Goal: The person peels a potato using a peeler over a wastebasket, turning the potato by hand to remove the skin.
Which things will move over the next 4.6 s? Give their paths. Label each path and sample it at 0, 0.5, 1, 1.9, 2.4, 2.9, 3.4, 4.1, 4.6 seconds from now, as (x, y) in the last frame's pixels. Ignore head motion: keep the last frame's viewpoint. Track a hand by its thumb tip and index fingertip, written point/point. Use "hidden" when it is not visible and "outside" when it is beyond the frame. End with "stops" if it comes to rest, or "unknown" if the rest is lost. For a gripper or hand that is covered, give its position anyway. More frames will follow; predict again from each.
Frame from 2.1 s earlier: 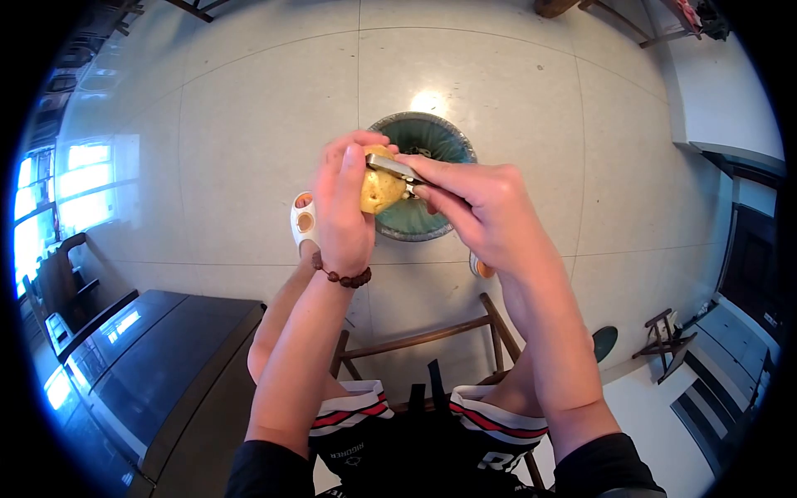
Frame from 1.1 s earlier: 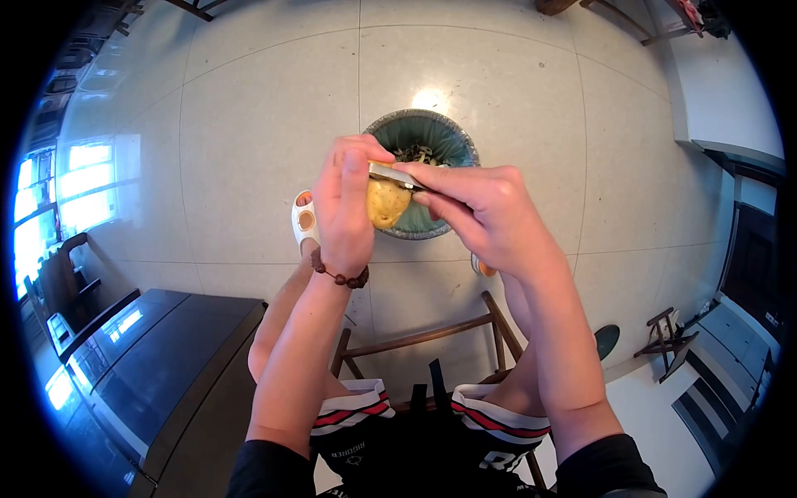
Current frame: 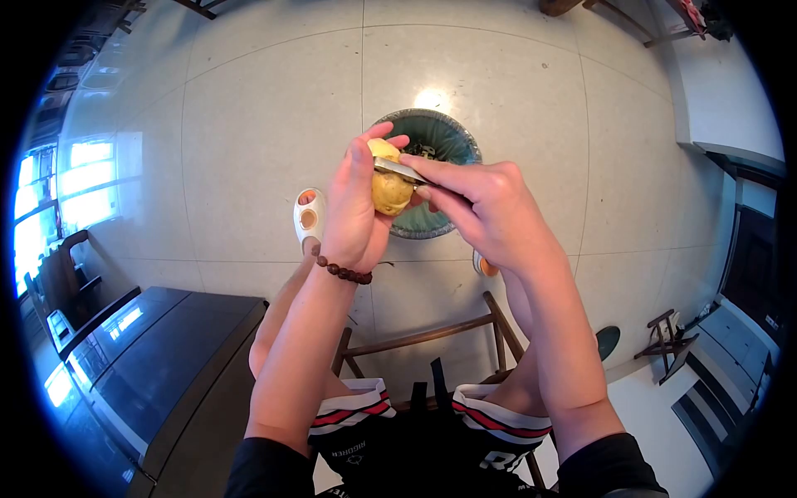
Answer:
yellow potato: (389, 181) (390, 182) (393, 188) (395, 183) (395, 186) (395, 188) (397, 191) (397, 195) (402, 199)
metal vegetable peeler: (415, 178) (417, 182) (419, 181) (423, 173) (423, 175) (424, 175) (425, 173) (432, 163) (441, 152)
left hand: (342, 136)/(387, 128) (348, 142)/(382, 129) (353, 143)/(389, 138) (354, 135)/(397, 133) (361, 135)/(390, 136) (362, 134)/(392, 142) (353, 134)/(399, 146) (342, 135)/(407, 146) (397, 154)/(410, 151)
right hand: (428, 192)/(411, 164) (431, 197)/(410, 161) (437, 194)/(416, 165) (434, 190)/(422, 168) (434, 189)/(424, 170) (434, 188)/(424, 171) (430, 183)/(428, 163) (446, 179)/(454, 169) (445, 167)/(456, 171)

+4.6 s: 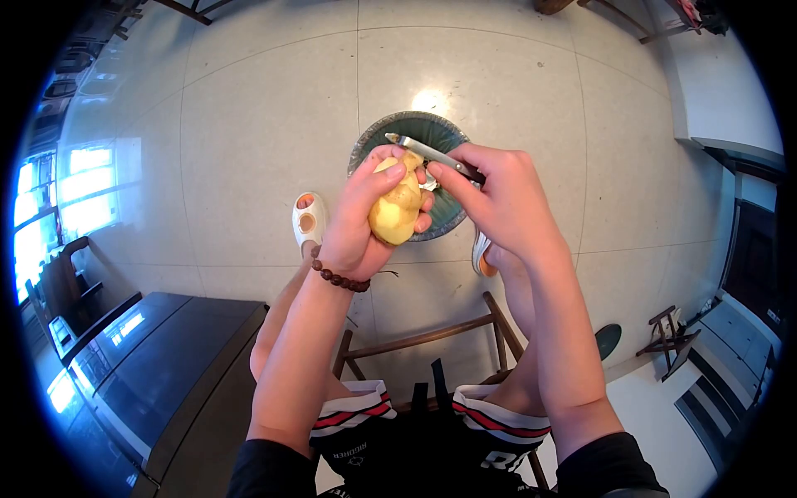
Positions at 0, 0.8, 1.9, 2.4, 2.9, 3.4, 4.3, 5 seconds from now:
yellow potato: (395, 203) (407, 217) (404, 216) (407, 225) (386, 206) (380, 192) (395, 182) (397, 185)
metal vegetable peeler: (433, 154) (458, 126) (505, 118) (497, 125) (497, 125) (482, 129) (415, 176) (417, 189)
long strip of potato peel: hidden hidden (443, 163) (447, 181) (429, 164) (448, 166) hidden hidden
left hand: (389, 159)/(403, 155) (417, 181)/(430, 176) (417, 183)/(426, 175) (443, 206)/(438, 205) (407, 171)/(411, 173) (362, 150)/(386, 151) (361, 159)/(388, 137) (345, 150)/(392, 143)
right hand: (437, 170)/(449, 174) (433, 179)/(443, 180) (472, 141)/(473, 151) (457, 161)/(462, 164) (462, 167)/(469, 166) (464, 175)/(468, 173) (427, 185)/(415, 160) (425, 181)/(405, 154)

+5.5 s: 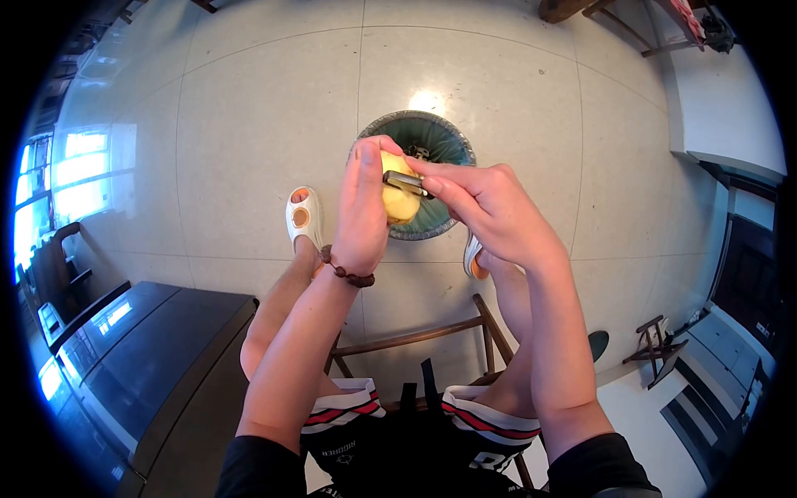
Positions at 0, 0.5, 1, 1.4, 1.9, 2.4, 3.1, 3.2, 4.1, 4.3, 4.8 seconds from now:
metal vegetable peeler: (420, 188) (415, 185) (408, 182) (410, 182) (461, 146) (461, 150) (421, 190) stops
left hand: (355, 143)/(393, 150) (347, 145)/(390, 154) (336, 145)/(373, 160) (346, 143)/(379, 152) (375, 147)/(404, 144) (357, 141)/(385, 136) (349, 145)/(397, 134) (350, 144)/(395, 133) (354, 148)/(395, 140) (353, 148)/(396, 144) (360, 143)/(395, 154)
right hand: (428, 182)/(411, 164) (424, 183)/(412, 165) (421, 184)/(408, 166) (423, 186)/(412, 171) (421, 182)/(421, 172) (453, 177)/(455, 168) (428, 187)/(415, 153) (426, 186)/(414, 153) (425, 190)/(413, 152) (426, 190)/(413, 154) (429, 187)/(417, 169)

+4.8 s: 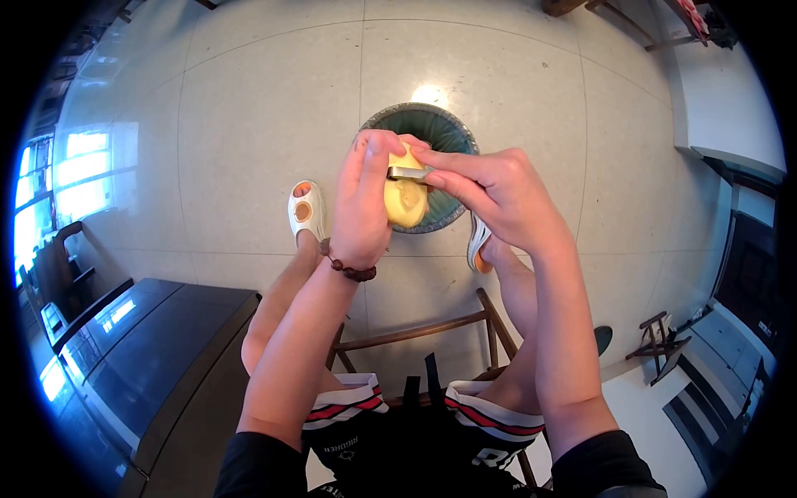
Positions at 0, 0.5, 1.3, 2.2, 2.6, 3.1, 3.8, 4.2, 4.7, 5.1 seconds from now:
yellow potato: (405, 188) (407, 193) (413, 191) (420, 185) (412, 174) (429, 172) (383, 153) (384, 162) (394, 163) (398, 160)
metal vegetable peeler: (423, 176) (428, 176) (437, 176) (464, 160) (493, 141) (481, 127) (447, 124) (414, 148) (419, 153) (422, 156)
left hand: (361, 134)/(397, 145) (363, 132)/(407, 151) (431, 200)/(423, 149) (451, 222)/(426, 143) (435, 205)/(416, 129) (448, 199)/(431, 142) (359, 158)/(381, 97) (368, 164)/(393, 105) (378, 147)/(403, 110) (356, 125)/(406, 106)
right hand: (432, 178)/(420, 160) (436, 180)/(427, 162) (449, 177)/(433, 155) (446, 201)/(439, 176) (482, 177)/(483, 170) (450, 177)/(453, 147) (437, 156)/(423, 130) (424, 158)/(412, 117) (422, 163)/(413, 125) (426, 164)/(417, 125)

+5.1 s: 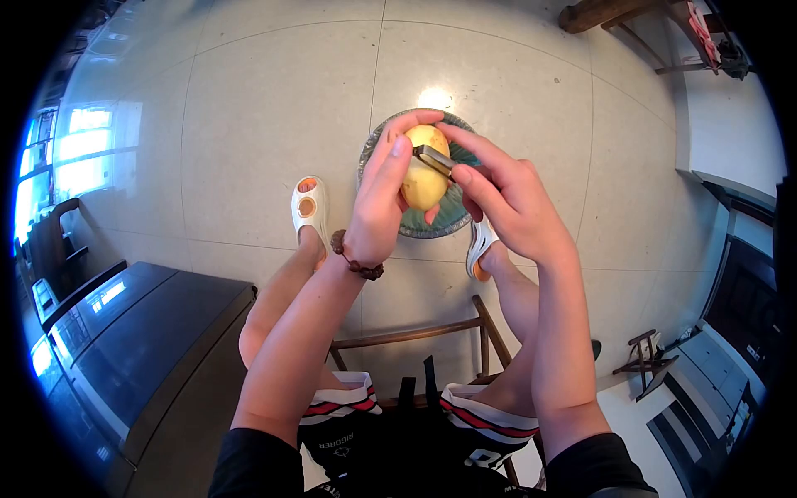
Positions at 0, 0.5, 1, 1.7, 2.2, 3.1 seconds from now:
yellow potato: (425, 168) (425, 168) (423, 176) (426, 185) (420, 190) (413, 181)
metal vegetable peeler: (447, 166) (448, 169) (446, 169) (454, 160) (453, 159) (482, 148)
left hand: (389, 129)/(435, 115) (398, 131)/(434, 117) (398, 133)/(435, 135) (391, 127)/(425, 130) (391, 127)/(425, 137) (404, 132)/(420, 127)
right hand: (452, 174)/(444, 135) (452, 175)/(444, 140) (455, 174)/(442, 143) (464, 166)/(443, 141) (458, 166)/(444, 140) (466, 175)/(464, 159)

